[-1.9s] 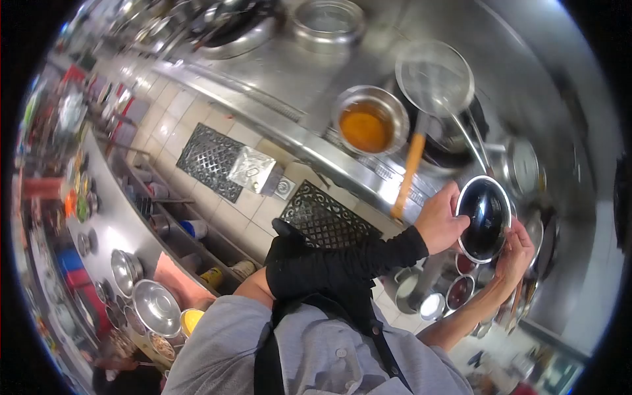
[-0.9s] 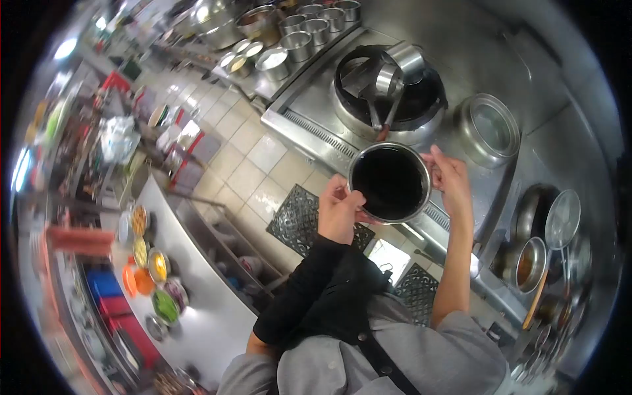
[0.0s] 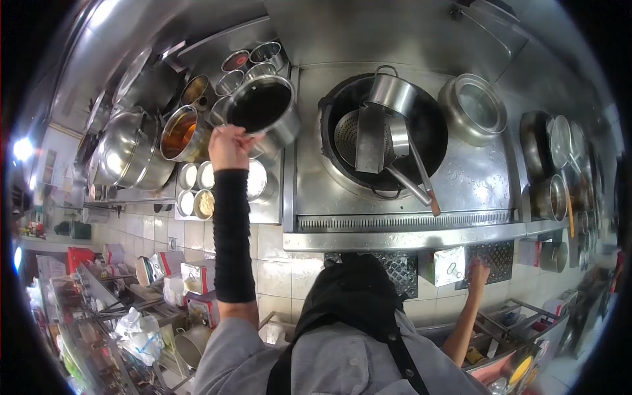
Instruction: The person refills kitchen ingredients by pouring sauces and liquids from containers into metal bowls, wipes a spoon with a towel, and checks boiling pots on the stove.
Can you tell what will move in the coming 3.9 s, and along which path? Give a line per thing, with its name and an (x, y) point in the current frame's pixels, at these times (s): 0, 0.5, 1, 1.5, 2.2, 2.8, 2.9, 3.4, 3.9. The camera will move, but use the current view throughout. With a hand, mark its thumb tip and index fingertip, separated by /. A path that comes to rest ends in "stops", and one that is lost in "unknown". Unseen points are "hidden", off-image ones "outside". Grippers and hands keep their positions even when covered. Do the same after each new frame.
steel pot of dark sauce: (264, 112) (238, 60) (239, 53) (246, 53) (245, 56) stops
left hand: (238, 128)/(234, 132) (219, 68)/(219, 70) (226, 55)/(225, 56) (230, 51)/(230, 52) stops
right hand: (478, 256)/(471, 261) (456, 257)/(452, 263) (450, 283)/(443, 289) (449, 273)/(442, 280) (453, 271)/(447, 277) (454, 272)/(446, 280) (454, 271)/(446, 281) (454, 272)/(450, 279) (454, 271)/(452, 278)

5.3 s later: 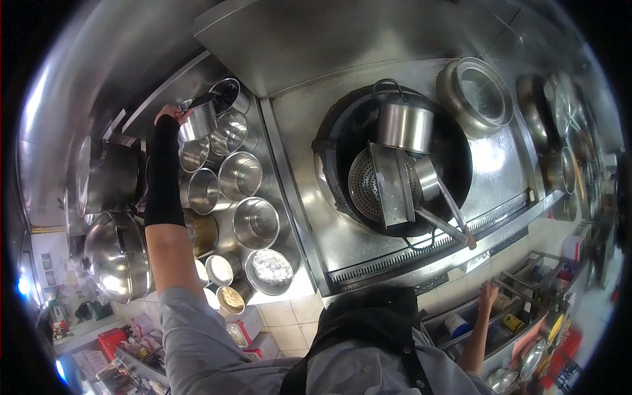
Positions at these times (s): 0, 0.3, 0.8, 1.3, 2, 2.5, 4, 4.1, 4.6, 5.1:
steel pot of dark sauce: (196, 118) (197, 117) (198, 104) (200, 103) (262, 139) (513, 196) (607, 209) (607, 201) (604, 176) (599, 169)
left hand: (175, 106)/(176, 109) (175, 106)/(176, 108) (175, 107)/(178, 109) (195, 108)/(185, 120) (213, 180)/(217, 178) (506, 231)/(504, 229) (611, 214)/(611, 211) (610, 205)/(610, 202) (606, 177)/(606, 176) (601, 172)/(601, 170)
right hand: (488, 280)/(482, 288) (487, 280)/(482, 288) (488, 289)/(484, 296) (507, 300)/(501, 305) (507, 61)/(501, 60) (518, 68)/(517, 65) (587, 249)/(587, 247) (584, 254)/(584, 252) (579, 268)/(577, 268) (583, 251)/(581, 251)

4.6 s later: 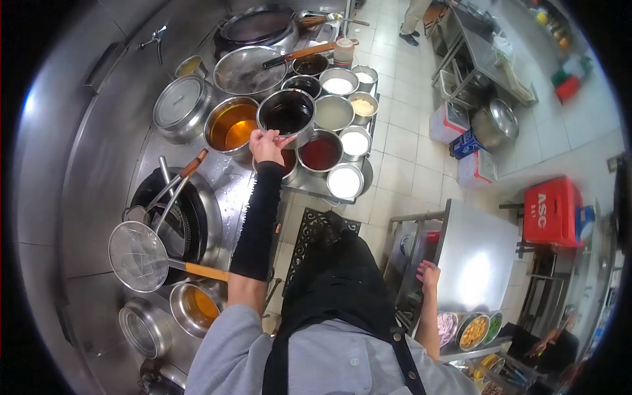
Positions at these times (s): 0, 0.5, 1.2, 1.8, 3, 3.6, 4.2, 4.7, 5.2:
gold tin can with green and pink label: hidden hidden hidden hidden (408, 298) (364, 269) (251, 389) outside outside
left hand: (274, 131)/(268, 133) (281, 118)/(274, 120) (285, 129)/(285, 137) (440, 293)/(438, 301) (364, 294)/(374, 286) (302, 330)/(298, 312) outside outside outside
right hand: (423, 264)/(423, 260) (418, 217)/(416, 215) (416, 205)/(414, 204) (385, 267)/(386, 264) (402, 300)/(401, 295) (370, 291)/(362, 280) outside outside outside

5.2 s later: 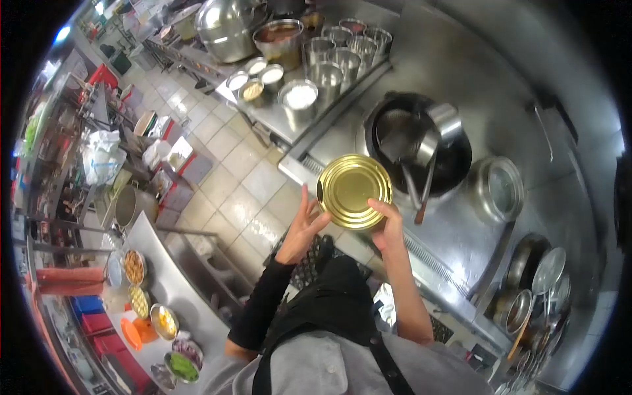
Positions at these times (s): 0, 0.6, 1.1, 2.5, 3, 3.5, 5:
gold tin can with green and pink label: (354, 192) (370, 46) (363, 28) (369, 36) stops
left hand: (326, 214)/(306, 189) (255, 154)/(247, 151) (244, 130)/(242, 128) (391, 124)/(394, 122) (530, 169)/(528, 166) (513, 183)/(512, 179) (427, 391)/(462, 383)
right hand: (374, 201)/(369, 190) (368, 34)/(393, 34) (355, 30)/(361, 10) (517, 178)/(518, 180) (537, 182)/(539, 177) (397, 349)/(398, 350) (370, 357)/(379, 355)

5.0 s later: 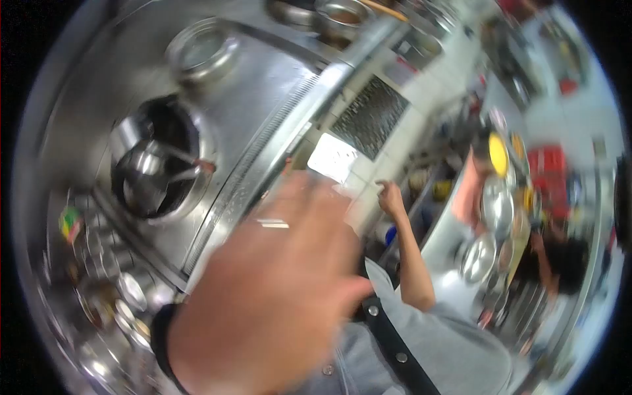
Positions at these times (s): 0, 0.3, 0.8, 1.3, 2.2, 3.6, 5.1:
left hand: (341, 292)/(349, 212) (254, 210)/(248, 196) (289, 188)/(284, 177) (304, 193)/(301, 179) (317, 192)/(314, 187) (288, 220)/(287, 223) (347, 194)/(349, 192)
right hand: (380, 194)/(378, 182) (375, 235)/(376, 230) (358, 262)/(362, 257) (347, 277)/(351, 273) (375, 223)/(379, 218) (343, 261)/(346, 256) (373, 231)/(378, 231)

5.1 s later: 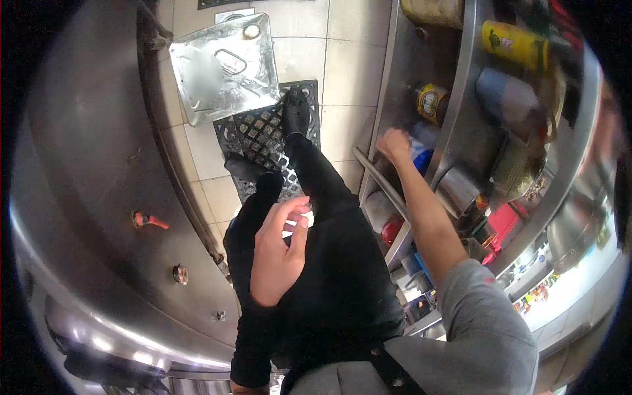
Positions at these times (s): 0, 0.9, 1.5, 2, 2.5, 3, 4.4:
plastic jug with yellow label: (431, 103) (423, 95) (375, 73) outside outside outside outside
left hand: (305, 216)/(307, 201) (301, 176)/(304, 167) (344, 263)/(348, 242) unknown
right hand: (385, 136)/(393, 128) (437, 96)/(437, 101) (396, 66)/(386, 73) outside outside outside outside

